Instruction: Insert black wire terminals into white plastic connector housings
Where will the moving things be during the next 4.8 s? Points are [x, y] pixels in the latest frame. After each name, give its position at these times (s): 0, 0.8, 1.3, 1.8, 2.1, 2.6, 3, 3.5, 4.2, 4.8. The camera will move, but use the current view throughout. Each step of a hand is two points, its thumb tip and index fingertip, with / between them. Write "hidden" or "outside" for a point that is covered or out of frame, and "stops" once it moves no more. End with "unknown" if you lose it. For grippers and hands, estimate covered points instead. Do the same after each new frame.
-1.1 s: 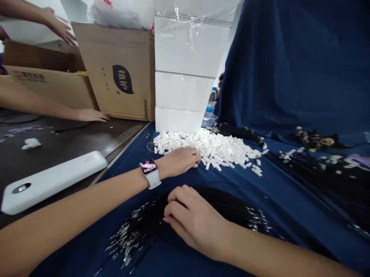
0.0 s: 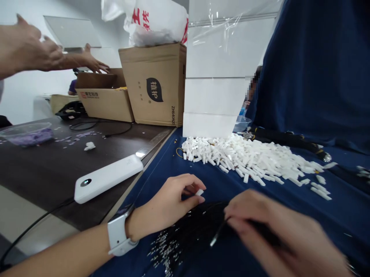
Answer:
white plastic connector housing: [199, 192] [201, 198] [198, 194] [201, 199] [201, 200] [201, 201] [201, 202] [209, 214] [202, 200] [200, 193]
black wire with metal terminals: [254, 220] [249, 206] [247, 201] [244, 205] [244, 207] [242, 210] [240, 215] [251, 211] [261, 205] [259, 197]
left hand: [205, 198]/[206, 193] [206, 203]/[208, 198] [203, 198]/[204, 194] [208, 204]/[205, 201] [209, 207]/[204, 205] [210, 206]/[205, 206] [210, 208]/[206, 207] [210, 216]/[212, 220] [206, 203]/[209, 200] [205, 200]/[206, 194]

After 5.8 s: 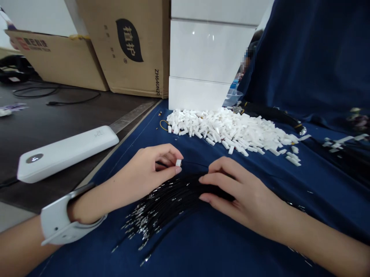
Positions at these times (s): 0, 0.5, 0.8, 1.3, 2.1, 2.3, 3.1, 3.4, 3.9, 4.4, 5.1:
white plastic connector housing: [179, 163] [180, 158] [182, 166] [183, 170] [179, 167] stops
black wire with metal terminals: [243, 171] [251, 167] [251, 174] [248, 173] hidden hidden hidden hidden hidden hidden hidden
left hand: [184, 167]/[183, 163] [185, 164]/[184, 158] [187, 170]/[187, 165] [187, 175]/[188, 168] [186, 171]/[186, 166] stops
right hand: [207, 190]/[201, 180] [211, 171]/[205, 164] [192, 210]/[188, 214] [209, 194]/[199, 201] [221, 174]/[217, 177] [221, 175]/[216, 178] [221, 172]/[216, 176] [221, 175]/[216, 178] [220, 175]/[216, 178] [220, 175]/[216, 179] [220, 179]/[217, 186]

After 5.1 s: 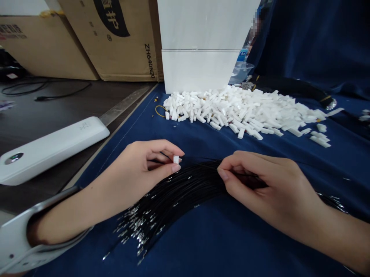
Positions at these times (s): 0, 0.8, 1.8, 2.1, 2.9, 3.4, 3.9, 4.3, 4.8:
white plastic connector housing: [176, 160] [177, 162] [183, 154] [185, 157] [185, 156] [178, 155] stops
black wire with metal terminals: [246, 172] [253, 165] [247, 168] [247, 172] [242, 166] [254, 165] hidden hidden hidden
left hand: [183, 164]/[185, 159] [181, 167]/[192, 165] [188, 159]/[192, 154] [188, 162]/[192, 157] [188, 160]/[193, 158] [184, 155]/[183, 152] [183, 155]/[182, 149] stops
right hand: [228, 170]/[224, 180] [193, 162]/[191, 168] [195, 163]/[193, 172] [196, 166]/[195, 175] [198, 159]/[196, 166] [191, 198]/[187, 210] [206, 163]/[202, 171] [208, 154]/[206, 159] [208, 156]/[205, 161]

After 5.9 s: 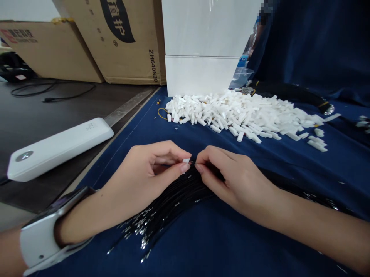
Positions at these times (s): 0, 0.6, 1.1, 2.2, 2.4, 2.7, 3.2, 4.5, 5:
white plastic connector housing: [186, 161] [181, 154] [180, 157] [181, 160] [183, 161] [183, 160] [182, 156] [182, 161] [185, 164]
black wire with metal terminals: [254, 169] [257, 160] [258, 160] [271, 168] [271, 168] [271, 168] hidden hidden hidden
black wire with metal terminals: hidden hidden hidden [261, 179] [261, 180] [261, 180] [261, 171] [265, 180] [263, 178]
left hand: [190, 166]/[195, 164] [186, 156]/[186, 154] [186, 158]/[186, 154] [187, 159]/[188, 154] [189, 159]/[190, 154] [190, 159]/[189, 154] [191, 155]/[189, 152] [189, 159]/[190, 153] [191, 163]/[193, 159]
right hand: [201, 165]/[200, 172] [206, 170]/[200, 174] [201, 170]/[197, 178] [197, 170]/[195, 176] [198, 171]/[196, 177] [197, 171]/[194, 176] [204, 163]/[196, 169] [203, 171]/[195, 175] [205, 170]/[198, 182]

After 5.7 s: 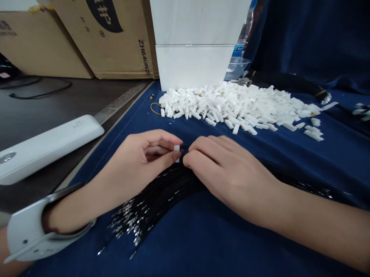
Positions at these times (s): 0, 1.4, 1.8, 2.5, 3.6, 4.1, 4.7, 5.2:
white plastic connector housing: [177, 152] [177, 156] [178, 156] [178, 165] [90, 114] [121, 111] [140, 110] [149, 129]
black wire with metal terminals: hidden hidden hidden hidden [198, 142] [157, 101] [209, 113] [210, 113]
black wire with metal terminals: hidden hidden hidden hidden [198, 145] [158, 105] [209, 115] [210, 115]
black wire with metal terminals: hidden hidden hidden hidden [198, 147] [158, 109] [209, 116] [210, 115]
black wire with metal terminals: [257, 163] hidden hidden hidden [194, 154] [146, 110] [209, 117] [210, 116]
black wire with metal terminals: hidden [259, 176] [260, 176] [260, 177] [194, 157] [146, 113] [209, 118] [210, 117]
left hand: [183, 152]/[183, 148] [182, 153]/[184, 152] [184, 155]/[185, 153] [188, 168]/[187, 164] [101, 88]/[119, 94] unknown
right hand: [195, 160]/[191, 170] [201, 167]/[193, 170] [204, 167]/[194, 171] [197, 175]/[189, 188] [214, 168]/[202, 125] [221, 151]/[218, 146] [227, 128]/[227, 96] [188, 157]/[185, 161]

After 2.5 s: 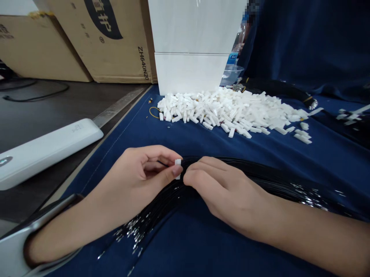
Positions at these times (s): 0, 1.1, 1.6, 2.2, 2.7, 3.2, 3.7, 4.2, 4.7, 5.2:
white plastic connector housing: [178, 168] [97, 120] [124, 117] [141, 115] [149, 133] [146, 130] [167, 160] [169, 164] [169, 163] [170, 167]
black wire with metal terminals: hidden [197, 145] [159, 107] [206, 118] [208, 118] [210, 108] [246, 114] [239, 116] [241, 116] [234, 113]
black wire with metal terminals: hidden [197, 148] [159, 111] [207, 120] [208, 120] hidden hidden hidden hidden hidden
black wire with metal terminals: hidden [197, 150] [159, 115] [207, 121] [208, 120] hidden hidden hidden hidden hidden
black wire with metal terminals: hidden [193, 157] [148, 116] [207, 122] [208, 121] hidden hidden hidden hidden hidden
black wire with metal terminals: [254, 178] [193, 160] [148, 119] [207, 123] [208, 122] hidden hidden hidden hidden hidden
black wire with metal terminals: hidden hidden hidden hidden hidden hidden [233, 160] [228, 163] [226, 166] [226, 169]
left hand: [187, 171]/[187, 167] [109, 97]/[123, 102] unknown
right hand: [196, 177]/[188, 190] [212, 171]/[200, 129] [218, 154]/[216, 150] [223, 132]/[223, 102] [187, 160]/[184, 164] [157, 169]/[154, 177] [201, 155]/[199, 158] [201, 156]/[200, 164] [199, 160]/[199, 170] [196, 164]/[194, 170]

